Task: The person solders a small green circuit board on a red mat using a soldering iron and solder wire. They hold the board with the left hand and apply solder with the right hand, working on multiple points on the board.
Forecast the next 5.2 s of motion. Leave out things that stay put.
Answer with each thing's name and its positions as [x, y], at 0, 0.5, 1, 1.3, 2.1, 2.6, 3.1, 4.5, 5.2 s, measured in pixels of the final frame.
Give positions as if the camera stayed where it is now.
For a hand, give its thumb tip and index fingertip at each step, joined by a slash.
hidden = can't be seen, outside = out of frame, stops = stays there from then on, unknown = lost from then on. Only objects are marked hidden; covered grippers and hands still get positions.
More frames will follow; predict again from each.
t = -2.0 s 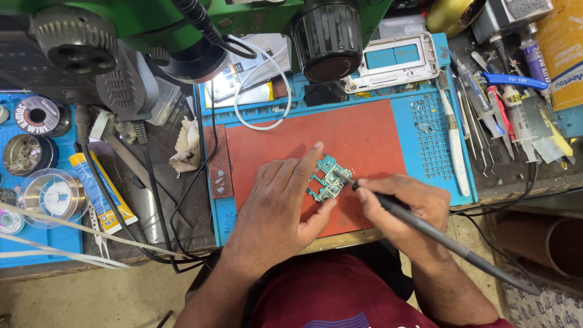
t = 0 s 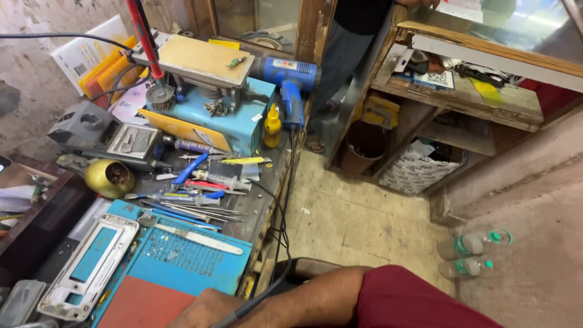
soldering iron with black and grey handle: [228, 320] [217, 325] outside [214, 316] outside outside outside outside outside

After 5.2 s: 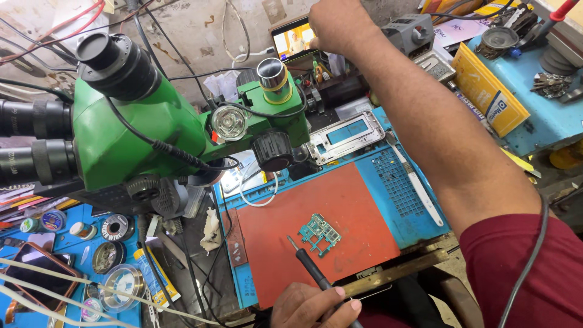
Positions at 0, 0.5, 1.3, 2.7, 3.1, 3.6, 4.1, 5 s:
soldering iron with black and grey handle: [322, 282] [341, 267] [387, 243] [365, 262] [366, 258] [364, 262] [381, 261] [367, 260]
left hand: [351, 311]/[354, 305] [345, 285]/[367, 280] [361, 292]/[369, 285] [326, 257]/[288, 204] [327, 255]/[287, 203] [326, 256]/[288, 204] stops
right hand: [310, 48]/[320, 31] [352, 46]/[371, 43] [433, 278]/[401, 239] [337, 246]/[336, 233] [340, 244]/[336, 229] [336, 248]/[335, 234] [351, 239]/[344, 224] [334, 244]/[333, 232]

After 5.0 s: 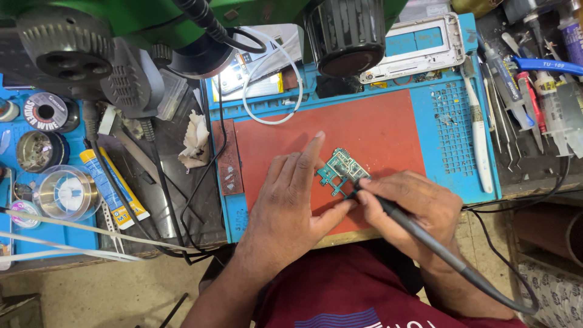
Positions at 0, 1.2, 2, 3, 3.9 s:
soldering iron with black and grey handle: [406, 221] [404, 215] [405, 223] [431, 223] [417, 220]
left hand: [346, 208]/[316, 131] [348, 210]/[318, 131] [349, 209]/[317, 133] [328, 204]/[322, 137] [345, 207]/[324, 136]
right hand: [364, 193]/[367, 179] [363, 189]/[366, 170] [364, 192]/[370, 178] [387, 197]/[389, 181] [371, 201]/[369, 184]

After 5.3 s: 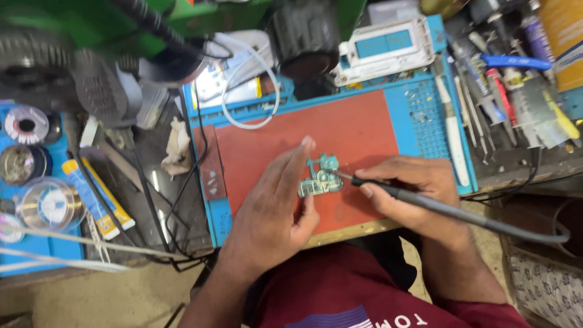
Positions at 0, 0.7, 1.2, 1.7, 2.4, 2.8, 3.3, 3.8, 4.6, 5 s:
soldering iron with black and grey handle: [410, 198] [413, 215] [410, 212] [411, 213] [418, 208] [411, 209] [396, 211] [396, 214] [393, 207] [394, 207]
left hand: [309, 201]/[303, 138] [323, 198]/[302, 135] [324, 198]/[301, 136] [324, 198]/[301, 138] [343, 208]/[302, 135] [316, 209]/[310, 138] [308, 210]/[308, 139] stops
right hand: [368, 191]/[362, 175] [366, 202]/[364, 187] [365, 198]/[365, 182] [367, 201]/[365, 185] [377, 196]/[375, 182] [367, 200]/[363, 185] [354, 203]/[350, 186] [352, 211]/[345, 192] [353, 204]/[346, 185] [354, 204]/[347, 185]

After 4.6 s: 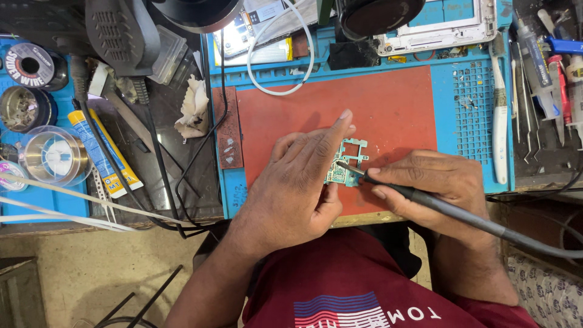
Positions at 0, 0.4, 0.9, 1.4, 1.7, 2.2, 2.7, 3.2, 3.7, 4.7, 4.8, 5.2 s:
soldering iron with black and grey handle: [424, 199] [425, 199] [423, 206] [426, 204] [425, 205] [424, 208] [426, 207] [424, 207] [431, 210] [420, 213] stops
right hand: [379, 191]/[374, 169] [379, 190]/[375, 169] [376, 203]/[372, 179] [377, 200]/[373, 178] [377, 205]/[372, 182] [378, 208]/[373, 183] [377, 206]/[372, 183] [379, 206]/[372, 183] [385, 200]/[384, 184] [377, 203]/[373, 185] stops

